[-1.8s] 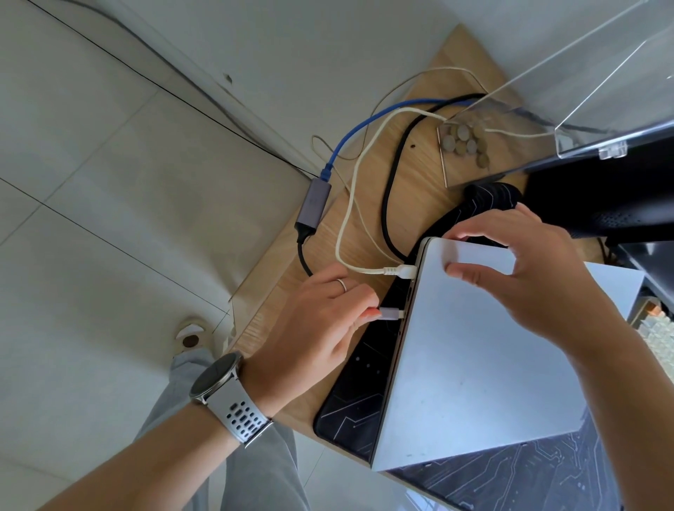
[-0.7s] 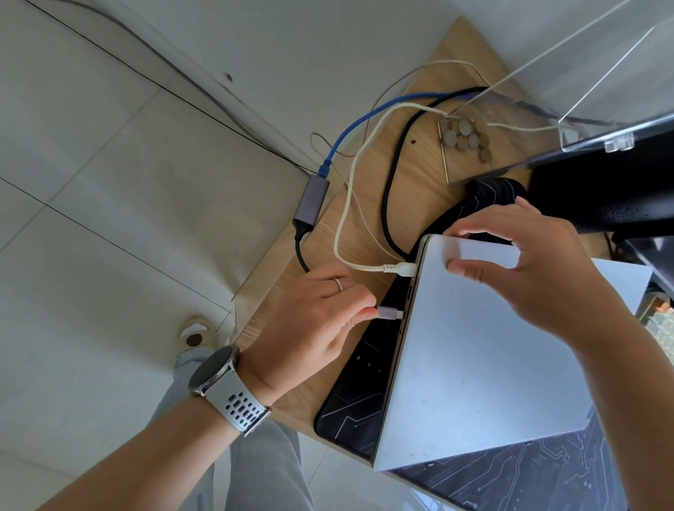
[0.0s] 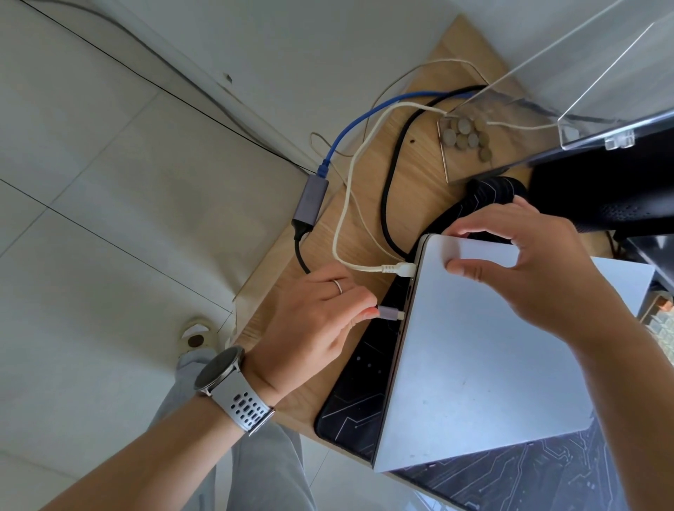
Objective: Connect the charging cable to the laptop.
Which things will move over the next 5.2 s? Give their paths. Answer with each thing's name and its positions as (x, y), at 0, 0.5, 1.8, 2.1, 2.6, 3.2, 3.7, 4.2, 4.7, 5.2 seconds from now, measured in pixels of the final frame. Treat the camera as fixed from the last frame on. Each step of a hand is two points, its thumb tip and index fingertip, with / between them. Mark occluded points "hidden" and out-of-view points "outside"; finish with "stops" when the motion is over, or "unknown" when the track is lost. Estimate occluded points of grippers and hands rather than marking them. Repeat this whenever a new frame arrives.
thick black HDMI cable: (398, 150) (398, 150) (401, 137) (404, 134) (424, 114) (362, 104) (327, 98) (381, 186) (298, 260) (267, 234)
left hand: (374, 293)/(360, 308) (382, 290)/(362, 314) (372, 275)/(354, 269) (366, 194)/(348, 205) (459, 144)/(457, 152) (379, 87)/(412, 83) (334, 83)/(364, 87) (430, 277)/(419, 251) (371, 335)/(354, 320) (357, 299)/(346, 303)
right hand: (441, 261)/(442, 234) (441, 261)/(442, 236) (378, 230)/(393, 228) (399, 202)/(415, 206) (446, 118)/(437, 137) (642, 29)/(599, 24) (497, 228)/(464, 223) (420, 290)/(414, 280) (439, 287)/(420, 261) (431, 269)/(426, 219)

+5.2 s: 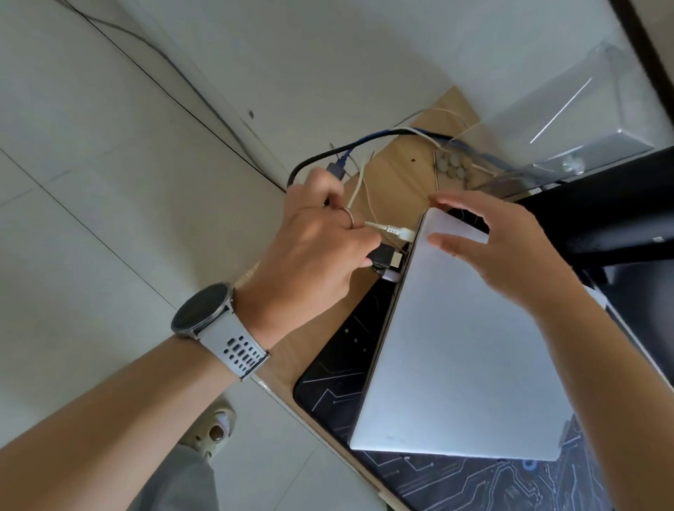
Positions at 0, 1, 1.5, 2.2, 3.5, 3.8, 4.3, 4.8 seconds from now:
thin beige audio cable: (368, 195) (368, 195) (368, 195) (368, 195) (368, 195) (368, 195) (368, 195) (459, 178)
left hand: (360, 251)/(350, 254) (365, 261)/(353, 245) (389, 223)/(383, 201) (384, 230)/(386, 207) (403, 219)/(400, 202) (382, 168)/(357, 162) (340, 152)/(313, 151) (371, 137)/(354, 139)
right hand: (426, 236)/(426, 196) (417, 234)/(411, 211) (416, 235)/(413, 210) (416, 235)/(415, 210) (415, 236)/(415, 210) (422, 202)/(415, 185) (370, 217)/(378, 220) (448, 113)/(441, 127)

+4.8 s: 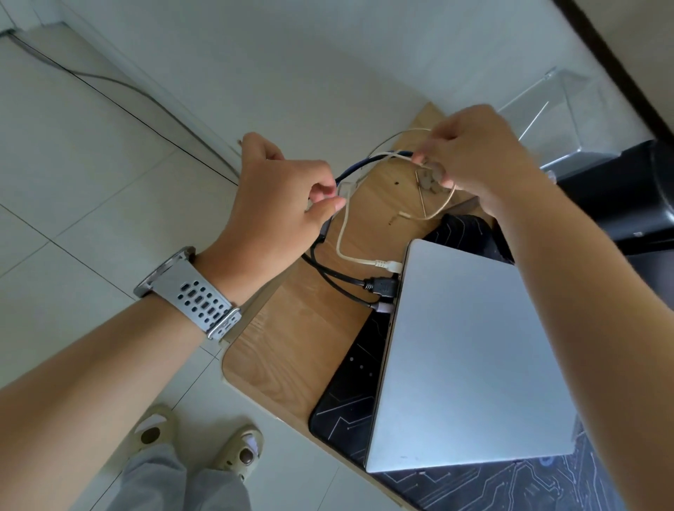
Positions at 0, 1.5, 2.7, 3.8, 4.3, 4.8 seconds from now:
thin beige audio cable: (437, 209) (362, 276) (326, 299) (329, 303) (335, 302) (336, 303)
left hand: (348, 189)/(334, 191) (337, 321)/(345, 332) (371, 325)/(374, 336) (375, 319)/(371, 345) (385, 315)/(405, 317) (386, 314)/(402, 315)
right hand: (419, 148)/(415, 162) (431, 203)/(415, 211) (432, 226)/(413, 231) (405, 265)/(412, 234) stops

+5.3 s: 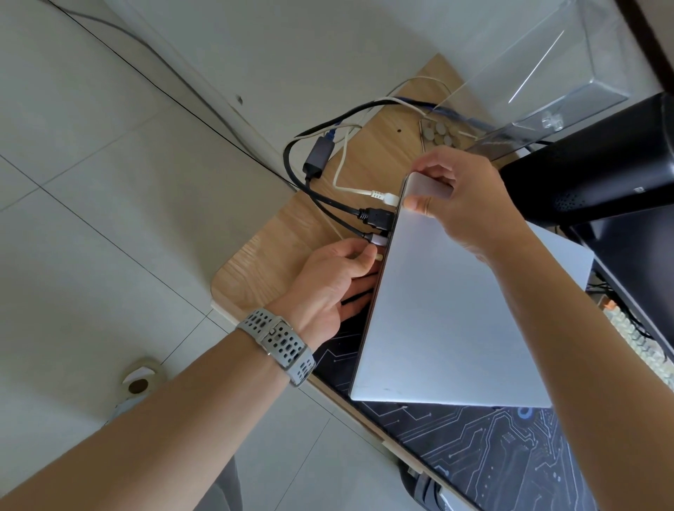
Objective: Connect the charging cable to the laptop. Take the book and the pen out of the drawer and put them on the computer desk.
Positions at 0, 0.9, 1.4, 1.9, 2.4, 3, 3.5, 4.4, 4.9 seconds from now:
silver laptop: (465, 301) (501, 321) stops
left hand: (380, 251)/(385, 253) outside outside outside outside outside unknown
right hand: (400, 201)/(408, 168) outside outside outside outside outside outside outside/(361, 446) (327, 487)/(353, 417)

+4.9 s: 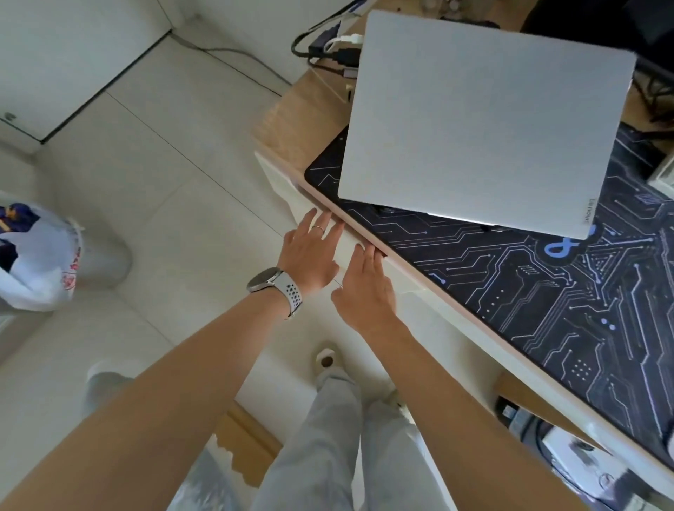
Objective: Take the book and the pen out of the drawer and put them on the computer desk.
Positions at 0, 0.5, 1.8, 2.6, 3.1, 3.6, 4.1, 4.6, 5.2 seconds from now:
wooden drawer with cream front: (326, 240) (329, 234) (302, 270) (295, 277) stops
white exercise book: hidden (343, 227) (343, 227) (298, 285) (288, 271) (288, 231) (518, 223) outside outside
left hand: (332, 260)/(337, 218) (324, 267)/(328, 234) (266, 280)/(250, 268) (259, 267)/(245, 267) (235, 261)/(243, 258) (223, 266)/(216, 256) (443, 220)/(457, 216) outside outside
right hand: (341, 285)/(362, 240) (328, 293)/(342, 258) (291, 363)/(294, 360) (322, 331)/(322, 314) (333, 318)/(335, 299) (373, 245)/(348, 255) (568, 300)/(565, 287) outside outside

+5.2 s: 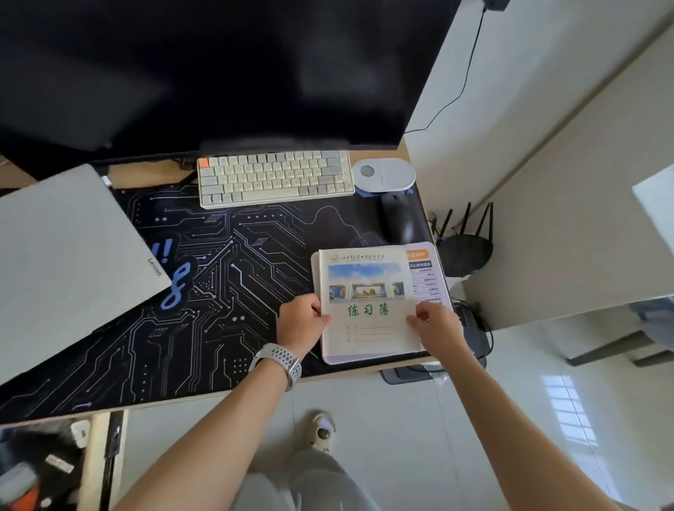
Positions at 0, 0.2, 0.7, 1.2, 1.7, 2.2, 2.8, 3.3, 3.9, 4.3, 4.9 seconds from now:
dark green pen: outside outside outside outside outside outside outside outside outside outside (56, 292)
left hand: (328, 317)/(325, 317) (324, 316)/(318, 320) (276, 268)/(272, 268) (104, 225)/(127, 223) outside outside outside outside/(84, 510) (79, 502)/(72, 509) outside outside
right hand: (411, 315)/(411, 322) (405, 317)/(411, 324) (393, 276)/(397, 280) (312, 225)/(300, 214) outside outside (68, 500)/(61, 501) (92, 510)/(76, 498) (65, 497)/(68, 499) outside (151, 308)/(137, 305)

